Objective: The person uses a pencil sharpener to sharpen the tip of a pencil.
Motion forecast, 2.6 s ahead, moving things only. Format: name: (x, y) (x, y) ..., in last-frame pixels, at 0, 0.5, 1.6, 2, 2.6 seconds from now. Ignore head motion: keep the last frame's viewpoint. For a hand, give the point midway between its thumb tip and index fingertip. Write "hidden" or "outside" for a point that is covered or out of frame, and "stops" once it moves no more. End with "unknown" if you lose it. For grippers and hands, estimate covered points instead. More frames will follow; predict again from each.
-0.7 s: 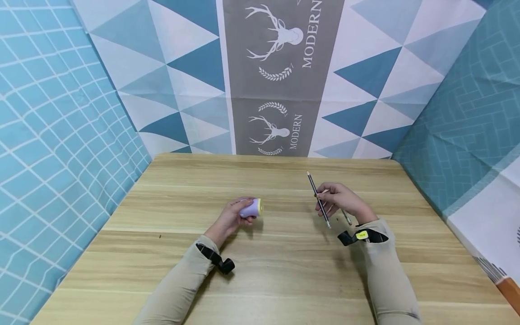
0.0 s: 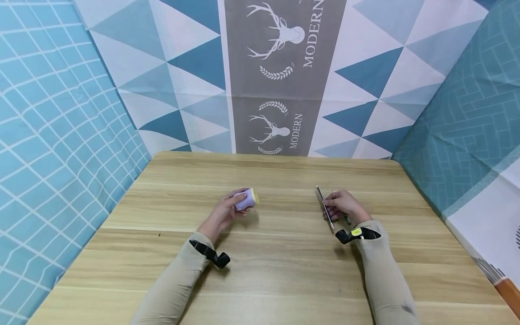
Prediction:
purple pencil sharpener with yellow top: (246, 200) (245, 198) (218, 182) (209, 185) (205, 193)
left hand: (242, 194) (243, 196) (213, 182) (203, 184) (198, 193)

